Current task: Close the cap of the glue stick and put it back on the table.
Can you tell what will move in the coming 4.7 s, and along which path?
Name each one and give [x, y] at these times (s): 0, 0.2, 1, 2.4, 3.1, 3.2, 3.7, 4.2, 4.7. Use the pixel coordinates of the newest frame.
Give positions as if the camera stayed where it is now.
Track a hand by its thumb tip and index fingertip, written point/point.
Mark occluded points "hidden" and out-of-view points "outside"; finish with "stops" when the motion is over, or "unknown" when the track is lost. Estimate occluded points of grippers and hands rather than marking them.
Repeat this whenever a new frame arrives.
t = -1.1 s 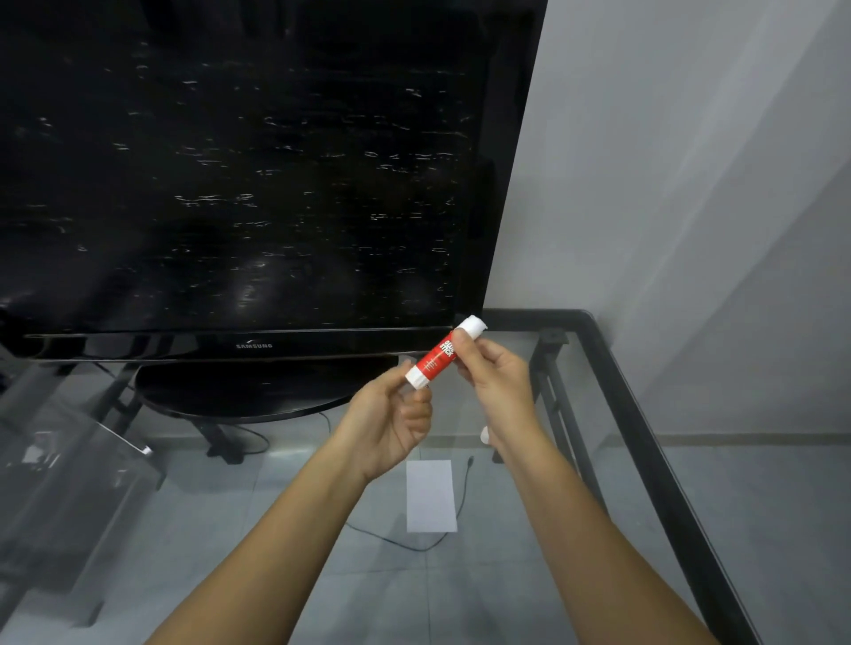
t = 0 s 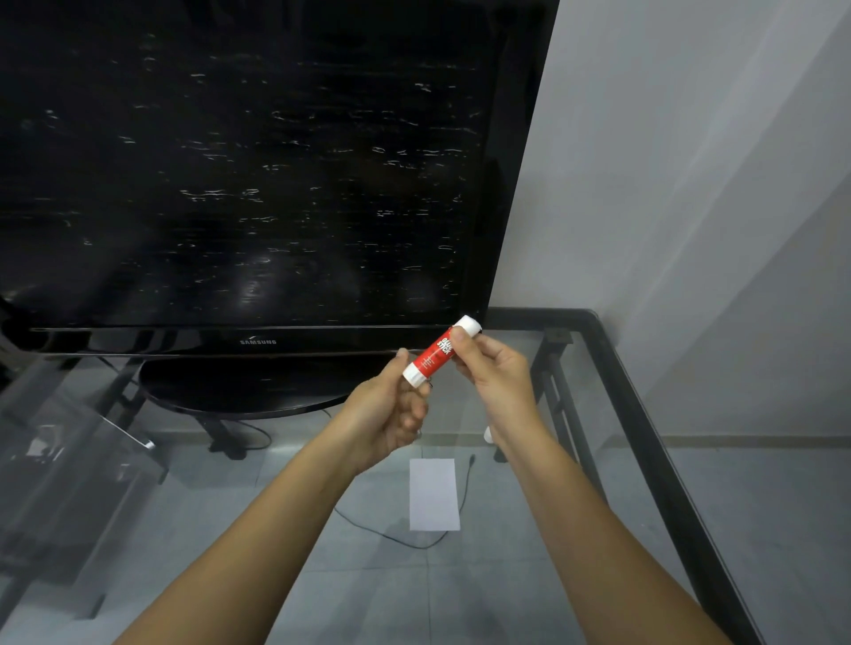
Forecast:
red and white glue stick: [440, 351] [448, 347] [446, 352] [436, 368] [432, 388] [432, 386] [434, 386] [464, 405] [477, 440]
white glue stick cap: [489, 435] [489, 435] [489, 435] [493, 432] [474, 401] [474, 369] [462, 368] [479, 388] [483, 428]
left hand: [415, 353]/[434, 390] [433, 374]/[429, 375] [423, 364]/[434, 384] [433, 394]/[418, 380] [427, 411]/[415, 397] [427, 410]/[415, 396] [428, 408]/[419, 387] [417, 418]/[404, 391] [392, 474]/[376, 444]
right hand: [457, 332]/[448, 333] [465, 330]/[456, 333] [458, 335]/[449, 335] [490, 432]/[496, 406] [477, 398]/[480, 390] [472, 376]/[475, 364] [466, 375]/[465, 356] [466, 397]/[467, 387] [472, 443]/[476, 423]

